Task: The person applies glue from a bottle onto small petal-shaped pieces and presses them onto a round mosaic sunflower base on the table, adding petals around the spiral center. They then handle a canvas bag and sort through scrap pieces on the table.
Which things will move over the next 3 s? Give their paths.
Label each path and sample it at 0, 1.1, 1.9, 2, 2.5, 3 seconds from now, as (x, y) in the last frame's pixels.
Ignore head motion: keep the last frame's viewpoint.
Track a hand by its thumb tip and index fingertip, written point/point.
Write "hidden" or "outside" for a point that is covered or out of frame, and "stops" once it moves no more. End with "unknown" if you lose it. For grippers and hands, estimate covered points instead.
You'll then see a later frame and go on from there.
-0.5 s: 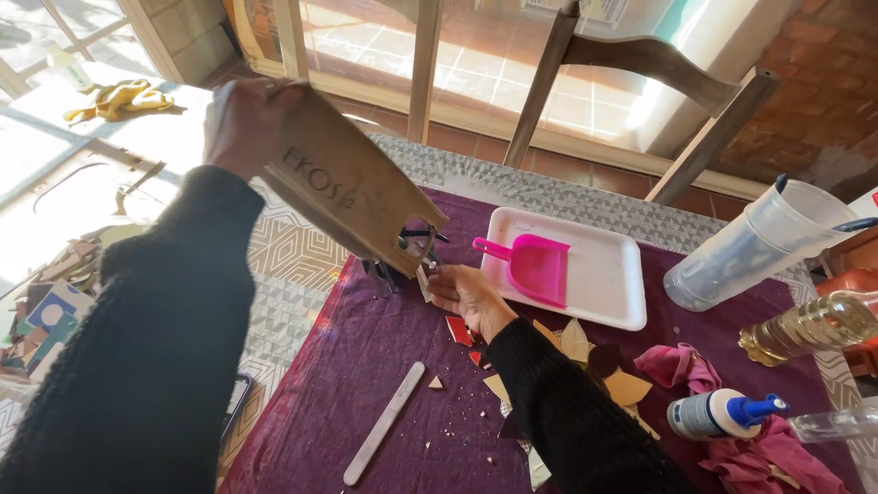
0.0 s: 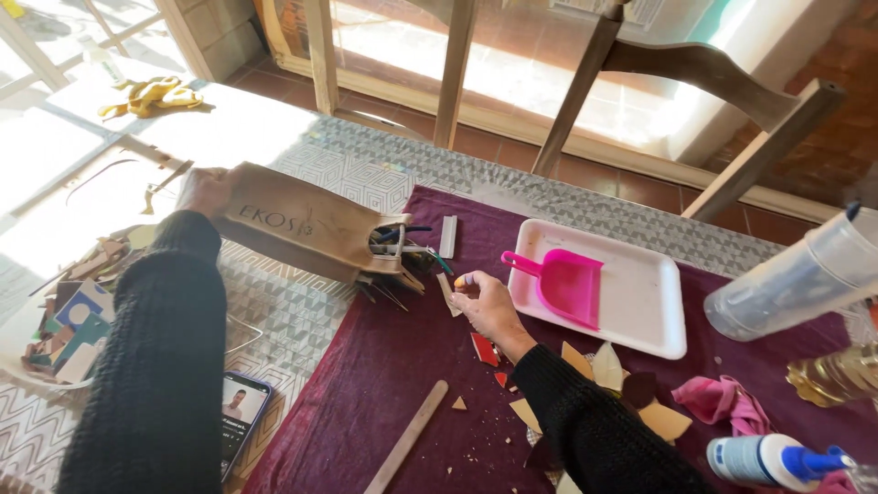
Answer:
tan canvas EKOS bag: (309, 224) (306, 228) (325, 205) (314, 202) (307, 198) (307, 197)
bunch of craft tools with scissors: (398, 261) (399, 238) (415, 249) (417, 253) (424, 253) (432, 251)
small flat beige strip: (449, 294) hidden (482, 308) stops
left hand: (240, 167)/(234, 181) (401, 233)/(397, 236) (372, 206)/(374, 208) (371, 205)/(370, 207) (373, 212)/(372, 207) (353, 205)/(354, 198)
right hand: (451, 296)/(457, 286) (398, 283)/(409, 231) (446, 251)/(459, 241) (461, 242)/(469, 238) (473, 260)/(472, 252) (496, 243)/(489, 245)

